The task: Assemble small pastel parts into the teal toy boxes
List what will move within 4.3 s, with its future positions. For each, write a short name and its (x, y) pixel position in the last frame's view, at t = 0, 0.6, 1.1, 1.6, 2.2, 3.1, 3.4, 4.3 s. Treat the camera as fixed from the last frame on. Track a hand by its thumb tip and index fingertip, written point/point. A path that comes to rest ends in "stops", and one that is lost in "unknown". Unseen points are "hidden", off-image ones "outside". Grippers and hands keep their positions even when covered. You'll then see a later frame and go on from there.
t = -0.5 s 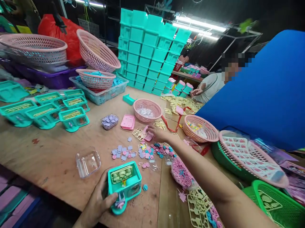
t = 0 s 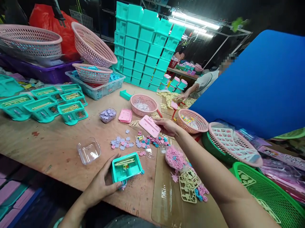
teal toy box: (127, 170) (125, 185) (124, 184) (125, 178) (128, 171) (124, 183) (123, 181) (127, 213)
pink box lid: (150, 126) (136, 152) (128, 166) (148, 142) (156, 150) (124, 171) (125, 166) (121, 185)
left hand: (120, 180)/(118, 155) (126, 150)/(135, 149) (112, 180)/(118, 157) (112, 178)/(116, 158) (121, 166)/(126, 155) (119, 171)/(120, 155) (120, 192)/(116, 155) outside/(111, 167)
right hand: (153, 123)/(149, 121) (138, 161)/(126, 147) (131, 184)/(122, 155) (147, 145)/(141, 133) (158, 151)/(149, 139) (125, 195)/(117, 158) (132, 181)/(121, 156) (136, 208)/(129, 183)

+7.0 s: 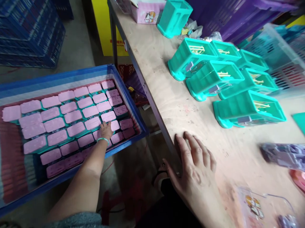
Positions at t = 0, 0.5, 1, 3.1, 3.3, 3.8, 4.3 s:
teal toy box: (102, 135) (110, 128) hidden hidden hidden hidden hidden
pink box lid: (101, 132) (111, 125) hidden hidden hidden hidden hidden
pink box lid: (299, 179) (299, 179) (299, 179) outside hidden outside outside
left hand: (117, 132)/(111, 122) (114, 130)/(111, 123) (122, 114)/(108, 102) unknown

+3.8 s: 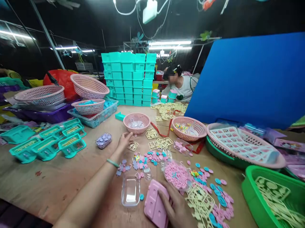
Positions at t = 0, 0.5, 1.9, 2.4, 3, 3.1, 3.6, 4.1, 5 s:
pink box lid: (157, 203) (150, 193) (155, 200) stops
pink basket of clear bags: (137, 123) (137, 124) (122, 122) stops
cream plastic sprue: (152, 134) (152, 134) (149, 136) (149, 140) (153, 123) stops
left hand: (133, 132)/(130, 133) (132, 128)/(132, 127) (147, 137)/(148, 132) (147, 137)/(146, 132) (145, 130)/(145, 126) (152, 132)/(153, 128) (154, 130)/(153, 129) (160, 149)/(159, 143) (154, 141)/(152, 136)
right hand: (162, 192)/(158, 183) (156, 189)/(150, 186) (151, 142)/(149, 130) (151, 143)/(148, 136) (158, 126)/(158, 121) (162, 126)/(163, 123) (166, 128)/(166, 126) (169, 141)/(163, 139) (158, 133)/(160, 132)

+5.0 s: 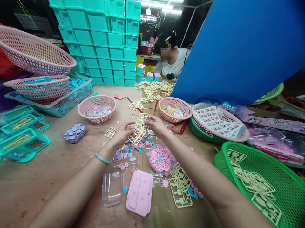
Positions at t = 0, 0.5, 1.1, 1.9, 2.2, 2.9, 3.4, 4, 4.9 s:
bunch of cream plastic sprues: (140, 129) (108, 153) (84, 156) (135, 159) (169, 182) (177, 199) (165, 197) outside (169, 227)
stack of cream accessory sprues: (181, 187) (181, 187) (181, 187) (181, 187) (181, 187) (181, 187) (181, 187) (174, 174) (176, 175)
left hand: (137, 130)/(135, 123) (112, 135)/(120, 133) (83, 147)/(95, 136) (123, 139)/(127, 129) unknown
right hand: (142, 120)/(145, 119) (113, 141)/(113, 135) (113, 136)/(115, 131) (128, 168)/(126, 143) (142, 185)/(146, 146) (162, 184)/(165, 141) (197, 162)/(198, 148) (175, 193)/(185, 185) (182, 183)/(182, 171)

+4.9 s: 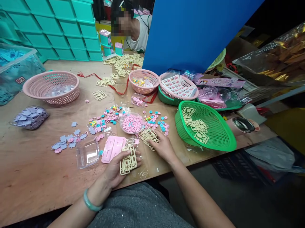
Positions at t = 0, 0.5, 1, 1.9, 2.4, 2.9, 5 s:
bunch of cream plastic sprues: (128, 160) (121, 155) (103, 139) (94, 106) (89, 105) (89, 99) (80, 112)
stack of cream accessory sprues: (149, 137) (145, 135) (163, 119) hidden hidden hidden hidden
left hand: (132, 151)/(136, 147) (123, 147)/(131, 143) (105, 134)/(106, 132) (94, 106)/(93, 102) (88, 89)/(84, 87) (87, 98)/(88, 96) (76, 107)/(76, 104)
right hand: (149, 138)/(149, 130) (144, 137)/(147, 129) (156, 119)/(160, 114) (97, 91)/(100, 90) (92, 86)/(94, 83) (102, 85)/(103, 80) (118, 68)/(121, 67)

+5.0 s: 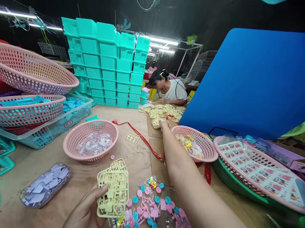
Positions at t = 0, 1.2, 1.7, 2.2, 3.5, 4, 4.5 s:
bunch of cream plastic sprues: (113, 193) hidden hidden (101, 202) (97, 191) (129, 178) (165, 163)
right hand: (157, 117)/(159, 117) outside (148, 126)/(151, 123) (166, 125)/(163, 122) (97, 192)/(100, 173) (133, 158)/(130, 148) (183, 170)/(180, 142)

